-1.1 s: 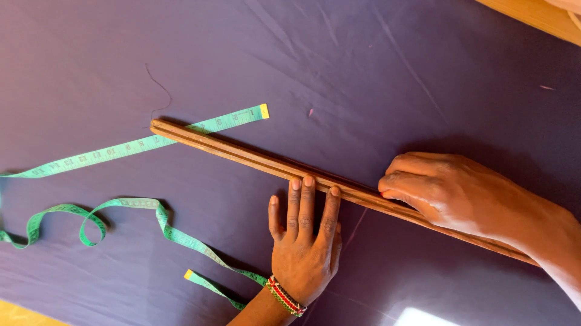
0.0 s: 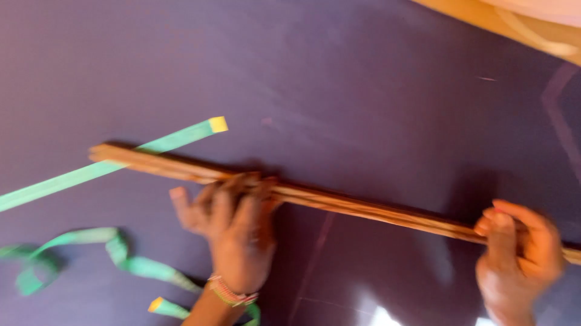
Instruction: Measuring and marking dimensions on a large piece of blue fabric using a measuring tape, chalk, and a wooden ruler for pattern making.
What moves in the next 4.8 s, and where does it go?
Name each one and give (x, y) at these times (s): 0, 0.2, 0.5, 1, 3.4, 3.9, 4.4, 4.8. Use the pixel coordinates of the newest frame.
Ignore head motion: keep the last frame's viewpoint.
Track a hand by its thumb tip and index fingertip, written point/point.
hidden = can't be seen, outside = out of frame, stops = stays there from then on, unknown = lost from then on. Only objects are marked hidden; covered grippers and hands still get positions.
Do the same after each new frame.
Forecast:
long wooden ruler: (377, 213) (395, 218) (389, 218) (387, 221) (372, 216) (370, 216) (365, 214) (364, 213)
pink tailor's chalk: hidden hidden hidden hidden hidden hidden (532, 233) (379, 208)
left hand: (264, 196)/(269, 182) (276, 194)/(266, 183) (277, 190)/(263, 184) (270, 190)/(260, 185) (344, 251)/(326, 212) (341, 249)/(324, 213) (339, 244)/(334, 212) (339, 243)/(335, 211)
right hand: (504, 211)/(504, 206) outside (580, 268)/outside (574, 269)/outside unknown

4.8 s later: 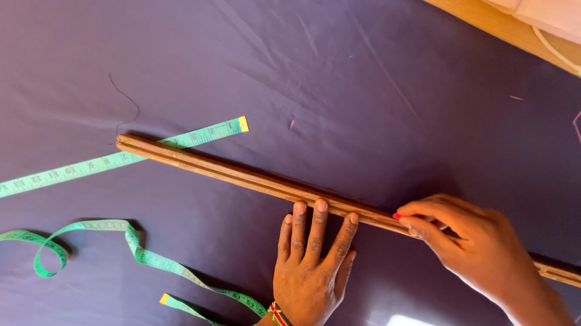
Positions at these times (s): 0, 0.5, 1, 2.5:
long wooden ruler: (381, 220) (376, 218) (366, 218) (350, 212)
pink tailor's chalk: (398, 216) (370, 205) hidden hidden
right hand: (408, 221)/(402, 212) (380, 206)/(373, 208) (304, 183)/(312, 192) (248, 165)/(255, 175)

